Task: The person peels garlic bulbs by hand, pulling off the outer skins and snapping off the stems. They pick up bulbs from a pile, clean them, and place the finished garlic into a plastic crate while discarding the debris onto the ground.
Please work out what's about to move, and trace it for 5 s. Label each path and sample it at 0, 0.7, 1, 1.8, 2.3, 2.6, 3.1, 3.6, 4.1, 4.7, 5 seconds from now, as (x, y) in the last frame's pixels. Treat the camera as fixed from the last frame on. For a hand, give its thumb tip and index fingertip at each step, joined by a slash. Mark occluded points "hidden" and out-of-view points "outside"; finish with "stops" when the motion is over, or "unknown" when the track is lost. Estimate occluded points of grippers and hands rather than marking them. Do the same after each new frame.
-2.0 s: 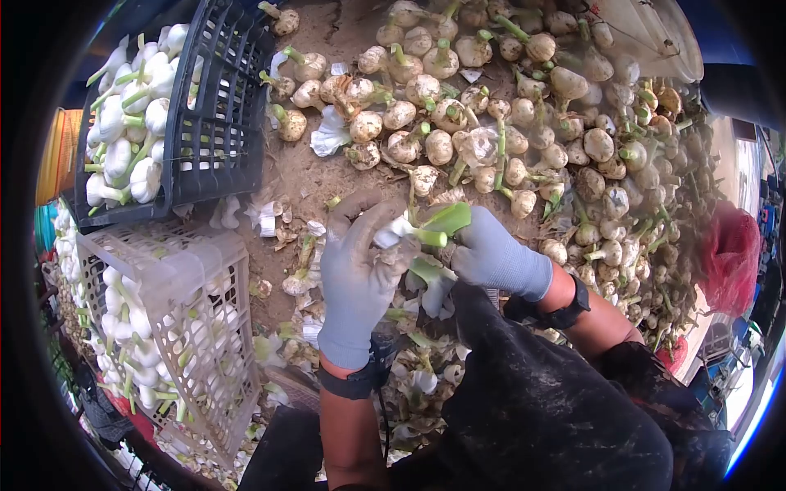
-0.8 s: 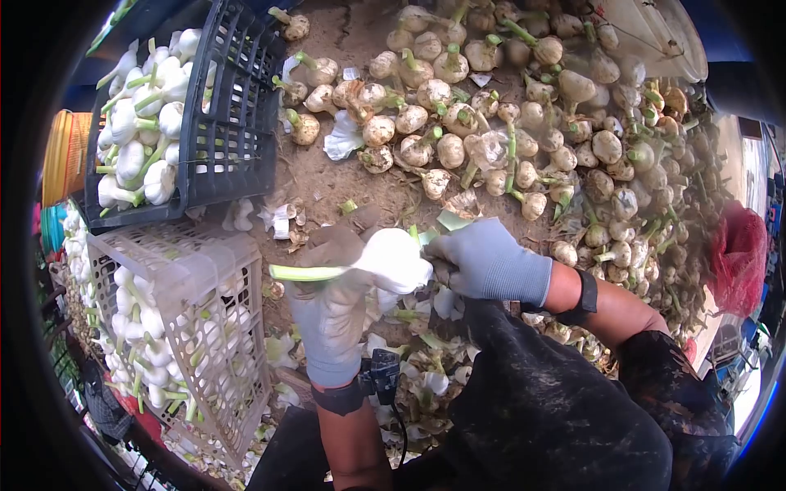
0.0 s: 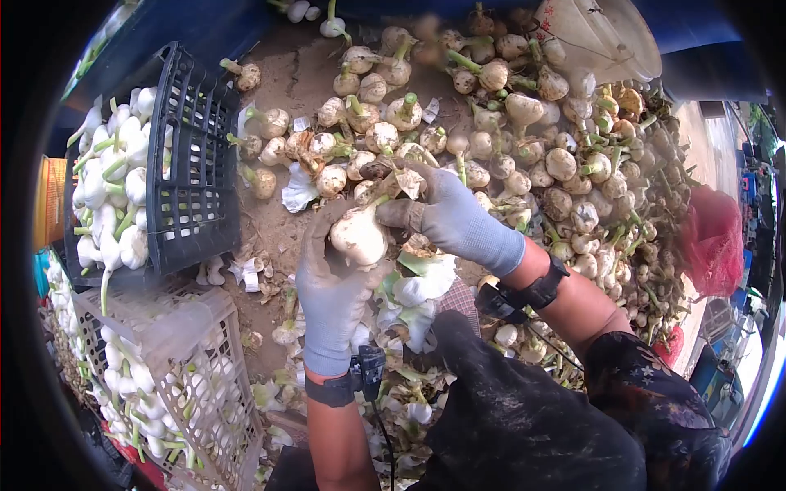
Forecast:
garlic bulb with green stem: (360, 236) (342, 275) (336, 281) (139, 410) hidden hidden hidden hidden hidden hidden hidden
garlic bulb with green stem: hidden hidden hidden hidden (452, 166) (386, 290) (346, 284) (348, 320) (329, 334) hidden hidden
left hand: (389, 262)/(337, 201) (303, 276)/(350, 255) (334, 295)/(333, 278) (127, 416)/(118, 396) (373, 281)/(336, 236) (393, 307)/(365, 256) (318, 287)/(337, 255) (325, 300)/(311, 276) (300, 318)/(315, 297) unknown
right hand: (388, 198)/(388, 196) (383, 290)/(383, 269) (368, 298)/(362, 285) (435, 346)/(408, 325) (472, 160)/(461, 144) (390, 269)/(399, 257) (390, 279)/(404, 268) (382, 322)/(376, 317) (401, 296)/(406, 289) (412, 392)/(390, 380) (534, 81)/(544, 61)

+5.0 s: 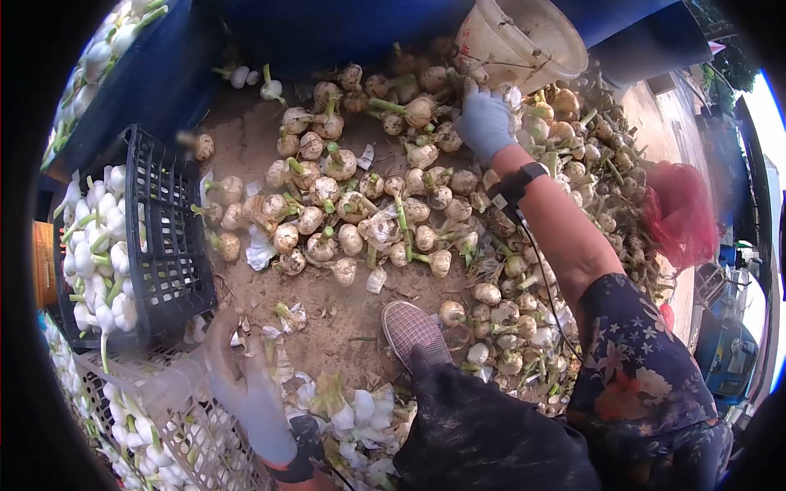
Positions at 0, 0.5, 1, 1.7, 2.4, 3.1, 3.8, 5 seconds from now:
garlic bulb with green stem: hidden (362, 294) (341, 328) (322, 344) (142, 454) hidden hidden hidden
garlic bulb with green stem: hidden hidden hidden hidden hidden (325, 315) (309, 352) (135, 462)
left hand: (244, 344)/(226, 318) (381, 305)/(349, 260) (363, 346)/(327, 303) (324, 334)/(311, 316) (136, 455)/(122, 455) (360, 329)/(324, 292) (289, 354)/(304, 326) (129, 472)/(118, 454)
right hand: (455, 109)/(462, 88) (373, 255)/(379, 247) (359, 310)/(377, 313) (359, 350)/(353, 339) (394, 364)/(375, 347) (346, 287)/(345, 271) (334, 342)/(343, 324) (390, 354)/(370, 341)

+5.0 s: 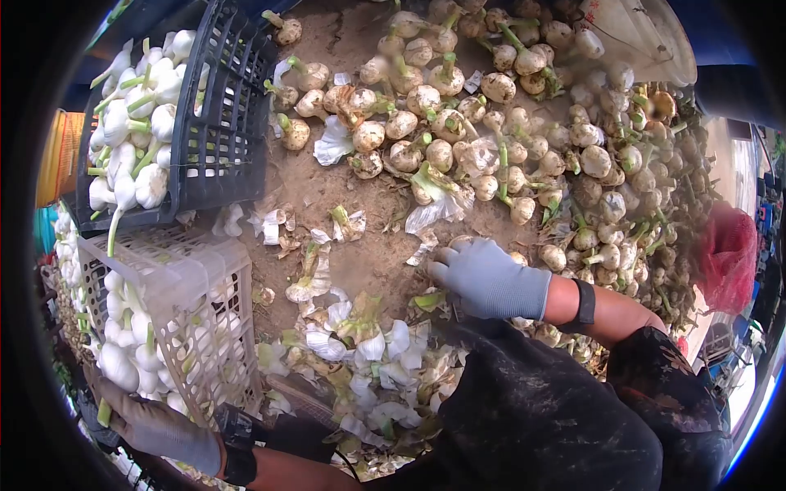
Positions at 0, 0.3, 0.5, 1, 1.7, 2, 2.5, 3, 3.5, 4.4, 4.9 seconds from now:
garlic bulb with green stem: hidden hidden hidden hidden (440, 234) (406, 241) (363, 241) (320, 265) (248, 272) hidden hidden
dry brown garlic husk: hidden hidden hidden hidden hidden hidden hidden hidden hidden (369, 113) (185, 348)
left hand: (104, 385)/(98, 359) (276, 317)/(243, 278) (413, 336)/(396, 292) (386, 410)/(386, 398) (454, 259)/(431, 205) (401, 253)/(398, 209) (332, 232)/(368, 225) (304, 260)/(298, 236) (184, 269)/(232, 214) unknown
right hand: (455, 290)/(437, 271) (450, 212)/(444, 188) (434, 288)/(417, 273) (573, 70)/(567, 73) (459, 203)/(468, 225) (439, 237)/(451, 225) (399, 253)/(397, 250) (397, 244)/(401, 237) (340, 286)/(338, 206) (392, 96)/(389, 70) (226, 345)/(168, 322)

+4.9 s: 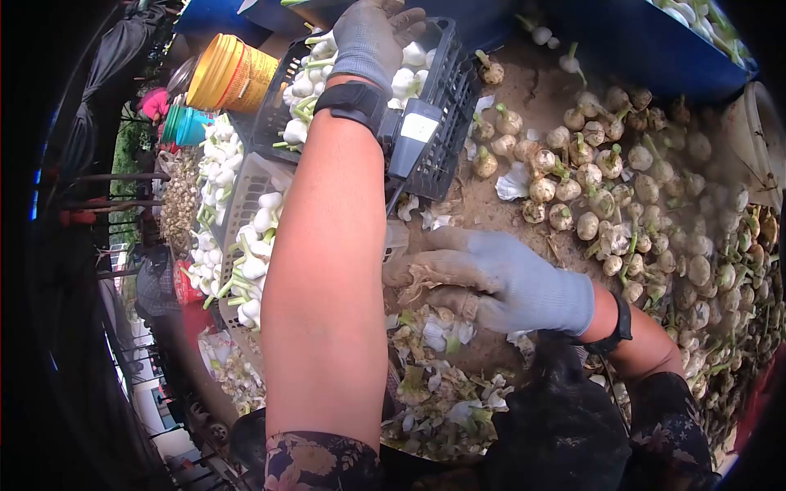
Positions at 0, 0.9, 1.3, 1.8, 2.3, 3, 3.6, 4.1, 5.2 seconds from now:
garlic bulb with green stem: (708, 150) (708, 150) (708, 150) (708, 150) (708, 150) (697, 148) (638, 199) (545, 262) (519, 269)
left hand: outside (467, 189)/(446, 180) (591, 309)/(570, 295) (597, 353)/(583, 331) (591, 397)/(625, 380) (484, 253)/(486, 238) (488, 98)/(504, 106) (523, 229)/(511, 207) (523, 290)/(513, 242)
right hand: (444, 288)/(415, 257) (451, 326)/(430, 290) (385, 363)/(382, 365) (368, 378)/(354, 372) (388, 371)/(327, 352) (695, 156)/(704, 138) (495, 292)/(494, 257) (537, 283)/(552, 255) (533, 277)/(537, 287)

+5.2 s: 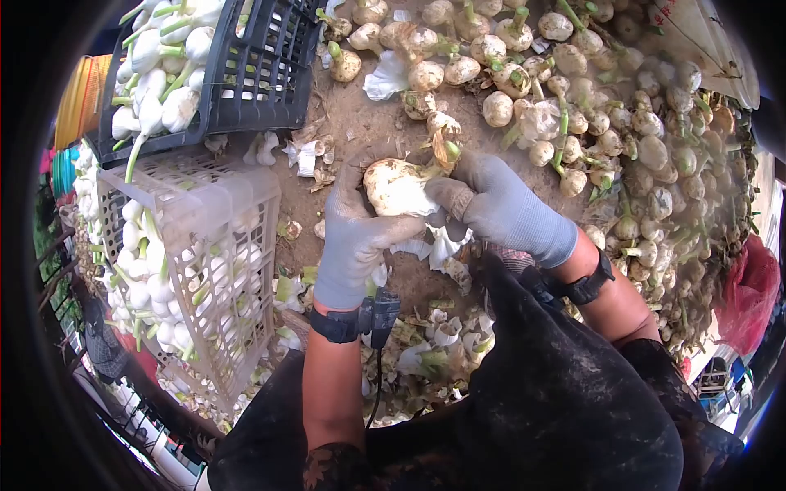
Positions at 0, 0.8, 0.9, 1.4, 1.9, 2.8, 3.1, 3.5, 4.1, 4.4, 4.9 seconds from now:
garlic bulb with green stem: (397, 188) (496, 154) (520, 146) (266, 107) (219, 151) hidden hidden hidden hidden hidden hidden
garlic bulb with green stem: hidden hidden hidden hidden hidden (454, 180) (424, 186) (417, 170) (349, 167) hidden hidden
left hand: (419, 216)/(389, 148) (376, 145)/(373, 123) (421, 163)/(418, 149) (220, 175)/(250, 140) (205, 210)/(194, 190) (468, 203)/(437, 137) (436, 206)/(413, 142) (435, 180)/(406, 130) (293, 181)/(308, 153) (98, 292)/(89, 291) (377, 124)/(366, 93)
right hand: (431, 192)/(443, 202) (454, 212)/(446, 206) (464, 209)/(457, 197) (484, 282)/(477, 266) (412, 296)/(406, 273) (475, 139)/(472, 149) (461, 175)/(467, 177) (448, 172)/(443, 164) (482, 286)/(477, 273) (516, 212)/(498, 174) (599, 9)/(623, 6)

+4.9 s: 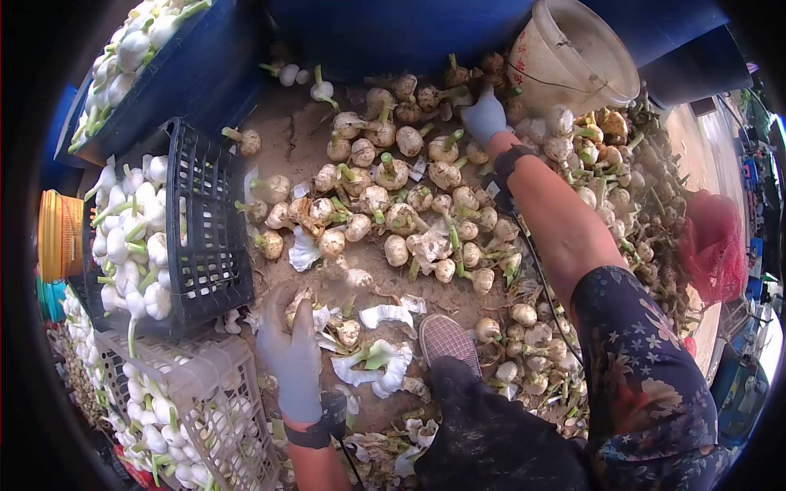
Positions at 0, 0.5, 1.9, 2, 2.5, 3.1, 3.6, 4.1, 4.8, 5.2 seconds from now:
garlic bulb with green stem: hidden hidden (329, 335) (335, 341) (345, 361) hidden hidden hidden hidden hidden
garlic bulb with green stem: hidden hidden (377, 177) (377, 177) (377, 177) (388, 170) (361, 317) (335, 332) (338, 333) (303, 387)
left hand: (298, 310)/(284, 288) (365, 289)/(343, 262) (321, 347)/(322, 314) (345, 353)/(318, 316) (332, 347)/(328, 329) (144, 435)/(125, 422) (385, 326)/(352, 284) (331, 343)/(332, 309) (342, 332)/(327, 311) (254, 388)/(270, 362)
right hand: (457, 108)/(479, 87) (438, 169)/(444, 155) (352, 336)/(352, 320) (352, 335)/(352, 328) (373, 356)/(373, 350) (396, 193)/(379, 182) (372, 281)/(386, 288) (364, 322)/(378, 312) (373, 353)/(362, 344) (417, 375)/(411, 368)

